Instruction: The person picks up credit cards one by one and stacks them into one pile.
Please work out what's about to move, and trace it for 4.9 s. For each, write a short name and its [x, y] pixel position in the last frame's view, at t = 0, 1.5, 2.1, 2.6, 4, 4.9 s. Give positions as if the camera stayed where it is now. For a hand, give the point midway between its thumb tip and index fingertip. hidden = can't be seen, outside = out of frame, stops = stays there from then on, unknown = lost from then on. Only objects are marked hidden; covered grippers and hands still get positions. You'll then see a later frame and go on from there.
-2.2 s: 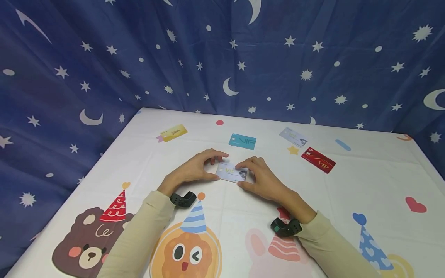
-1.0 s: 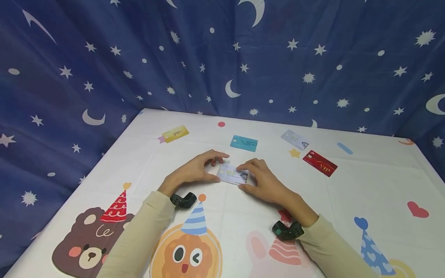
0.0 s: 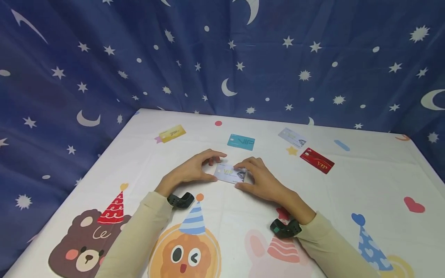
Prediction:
gold credit card: [172, 134] [172, 134] [172, 134] [178, 134] [192, 142] [199, 139]
left hand: [221, 168] [165, 136] [165, 136] [167, 135] [181, 139] [188, 137]
right hand: [234, 178] [202, 149] [202, 146] [199, 144] [198, 139] [206, 135]

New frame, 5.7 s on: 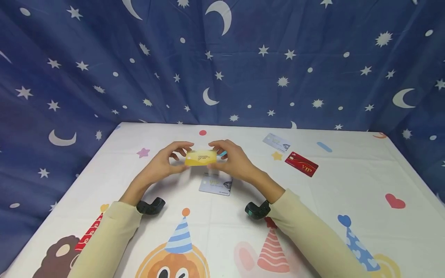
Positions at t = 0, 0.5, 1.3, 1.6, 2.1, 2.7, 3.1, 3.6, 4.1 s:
gold credit card: [201, 158] [209, 165] [215, 180] [216, 182] stops
left hand: [189, 156] [197, 164] [204, 177] [205, 179] stops
right hand: [208, 156] [216, 164] [221, 180] [220, 185] stops

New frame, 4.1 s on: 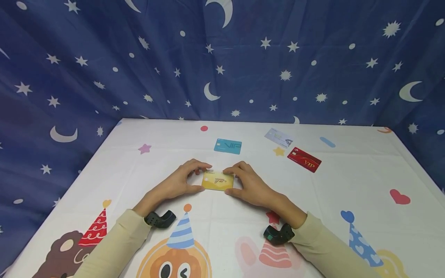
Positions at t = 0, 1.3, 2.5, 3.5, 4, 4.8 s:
left hand: [207, 178] [207, 151] [217, 142] stops
right hand: [224, 182] [240, 153] [237, 146] [236, 147] stops

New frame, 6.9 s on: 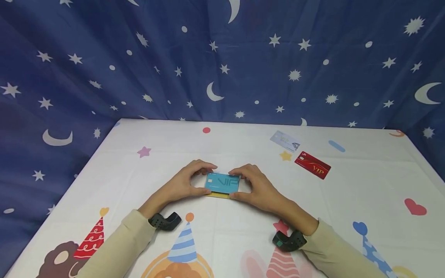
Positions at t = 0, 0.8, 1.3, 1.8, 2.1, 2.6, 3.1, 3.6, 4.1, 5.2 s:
teal VIP card: [222, 184] [221, 187] [221, 188] [222, 188] [222, 188] [222, 188] [221, 188] [222, 188] [220, 187] [242, 193]
left hand: [213, 180] [214, 183] [214, 184] [214, 185] [214, 184] [213, 184] [213, 184] [212, 183] [213, 182] [263, 153]
right hand: [229, 185] [228, 188] [228, 189] [228, 189] [228, 189] [228, 190] [228, 189] [228, 189] [228, 188] [286, 148]

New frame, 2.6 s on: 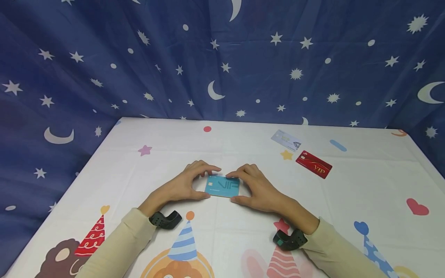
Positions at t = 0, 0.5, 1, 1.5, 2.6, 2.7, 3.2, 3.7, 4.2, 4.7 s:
teal VIP card: [222, 186] [222, 187] [223, 186] [221, 185] [243, 191] stops
left hand: [214, 183] [214, 182] [213, 182] [214, 181] [264, 152] [267, 150] [275, 145] [274, 142] stops
right hand: [228, 188] [228, 188] [228, 188] [229, 187] [287, 147] [291, 147] [298, 144] [296, 143] [293, 143] [292, 144]

